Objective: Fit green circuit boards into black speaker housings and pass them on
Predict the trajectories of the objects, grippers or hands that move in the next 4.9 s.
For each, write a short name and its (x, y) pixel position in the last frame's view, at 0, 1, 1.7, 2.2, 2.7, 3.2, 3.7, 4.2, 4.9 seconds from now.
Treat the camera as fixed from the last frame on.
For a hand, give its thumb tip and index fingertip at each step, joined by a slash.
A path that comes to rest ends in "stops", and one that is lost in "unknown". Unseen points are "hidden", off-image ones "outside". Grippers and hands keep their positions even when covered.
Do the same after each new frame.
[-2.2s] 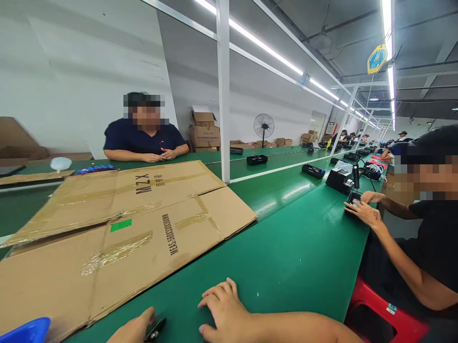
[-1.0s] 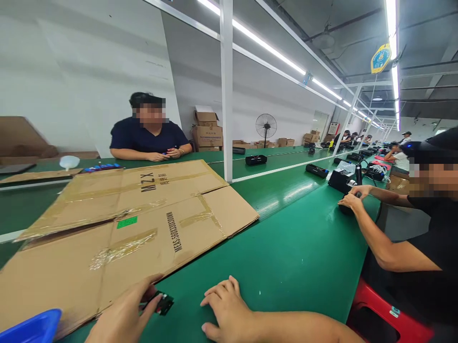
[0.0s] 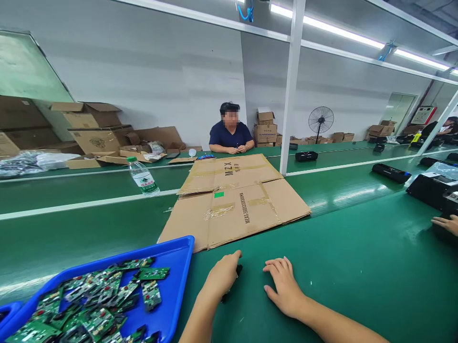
green circuit board: (235, 276) hidden (257, 256) (262, 261) (264, 257) (266, 259) (271, 266) (270, 266) (271, 281)
right hand: (269, 286)/(263, 274) (268, 287)/(264, 279) (270, 277)/(265, 267) (266, 275)/(263, 256) (280, 259)/(281, 237) (273, 262)/(275, 251) (273, 263)/(278, 252) (274, 260)/(279, 253) (279, 257)/(278, 264)

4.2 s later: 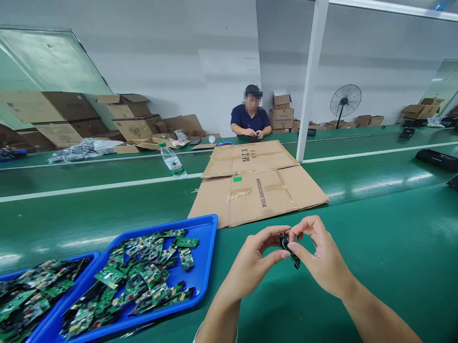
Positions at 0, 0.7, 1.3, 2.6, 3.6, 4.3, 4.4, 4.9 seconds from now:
green circuit board: (289, 248) (290, 261) (274, 257) (284, 250) (290, 261) (292, 271) (292, 270) (292, 258)
left hand: (291, 253)/(292, 229) (289, 249)/(293, 227) (277, 241)/(288, 223) (285, 246)/(292, 239) (288, 260)/(291, 248) (291, 269)/(291, 253) (291, 268)/(292, 253) (289, 257)/(292, 242)
right hand: (293, 242)/(298, 236) (298, 240)/(298, 247) (305, 234)/(303, 233) (296, 235)/(296, 242) (296, 247)/(296, 245) (300, 248)/(298, 250) (300, 247)/(299, 250) (302, 236)/(301, 238)

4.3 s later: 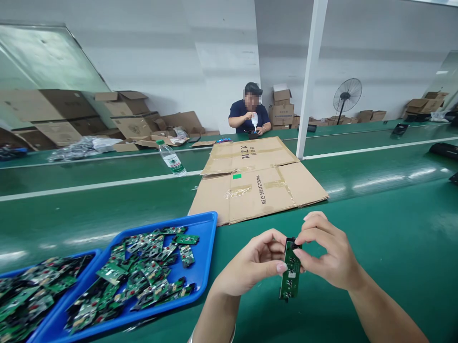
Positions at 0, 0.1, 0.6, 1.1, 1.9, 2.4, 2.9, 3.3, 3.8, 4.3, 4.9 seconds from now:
green circuit board: (291, 270) (291, 269) (291, 256) (291, 257) (290, 255) (290, 249) (292, 240) (292, 240) (296, 256) stops
left hand: (289, 268)/(290, 252) (289, 267)/(291, 251) (288, 255)/(291, 240) (290, 259)/(293, 243) (290, 262)/(291, 241) (291, 257)/(290, 239) (292, 255)/(293, 236) (292, 256)/(294, 236) (296, 263)/(293, 244) stops
right hand: (299, 246)/(297, 248) (299, 245)/(298, 248) (301, 234)/(300, 236) (301, 236)/(301, 240) (300, 236)/(300, 239) (300, 234)/(298, 237) (302, 237)/(299, 236) (302, 235)/(299, 236) (304, 236)/(302, 237) (305, 235)/(298, 236) (306, 238)/(295, 238)

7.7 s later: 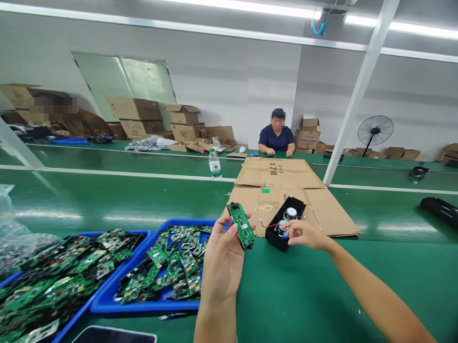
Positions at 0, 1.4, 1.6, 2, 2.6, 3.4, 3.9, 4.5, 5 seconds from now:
green circuit board: (241, 226) (285, 238) (290, 243) (292, 239) (292, 243) (307, 237) (309, 238) (310, 240) (310, 241)
black speaker housing: (286, 223) (337, 278) stops
left hand: (240, 223)/(234, 217) (291, 236)/(294, 230) (293, 240)/(300, 235) (294, 240)/(299, 236) (296, 243)/(301, 238) (307, 242)/(311, 239) (307, 241)/(313, 236) (308, 246)/(317, 241) (308, 250)/(314, 253)
right hand: (288, 242)/(290, 241) (309, 237)/(302, 236) (302, 242)/(299, 239) (305, 242)/(301, 246) (305, 246)/(297, 239) (312, 241)/(313, 243) (315, 242)/(317, 241) stops

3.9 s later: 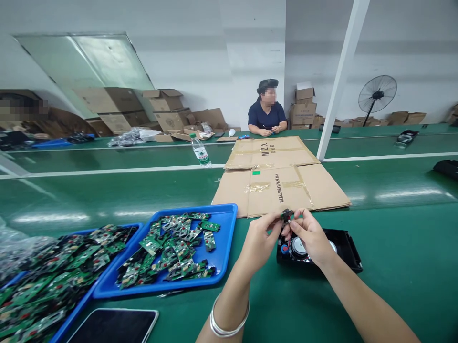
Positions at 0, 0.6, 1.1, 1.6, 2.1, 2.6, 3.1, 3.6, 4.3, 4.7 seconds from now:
green circuit board: (286, 217) (288, 220) (287, 221) (291, 254) (304, 235) (297, 230) stops
left hand: (284, 221)/(291, 215) (285, 226)/(294, 220) (285, 229)/(291, 232) (293, 251)/(292, 247) (304, 240)/(304, 230) (296, 233)/(296, 223) (293, 232)/(295, 219) (295, 234)/(298, 218) stops
right hand: (291, 221)/(297, 220) (292, 220)/(300, 218) (291, 222)/(298, 220) (325, 245)/(316, 249) (333, 249)/(322, 253) (310, 240)/(308, 243) (306, 231)/(306, 233) (304, 237)/(307, 244) stops

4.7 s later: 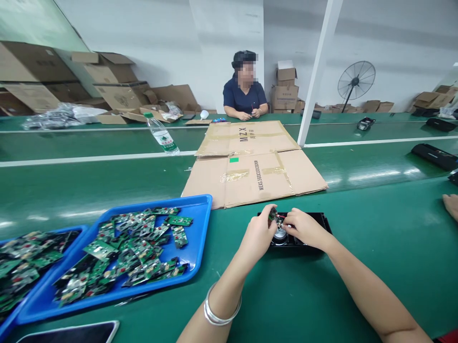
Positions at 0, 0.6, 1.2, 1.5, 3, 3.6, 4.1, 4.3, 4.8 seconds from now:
left hand: (274, 222)/(279, 207) (275, 221)/(282, 210) (275, 222)/(284, 215) (276, 222)/(285, 215) (279, 218)/(279, 211) (281, 219)/(279, 213) (279, 217)/(279, 214) stops
right hand: (282, 226)/(285, 233) (281, 227)/(283, 231) (282, 226)/(285, 224) (280, 227)/(286, 228) (289, 222)/(289, 226) (287, 223)/(288, 233) (284, 225)/(286, 232) (284, 226)/(282, 217) (282, 226)/(279, 223)

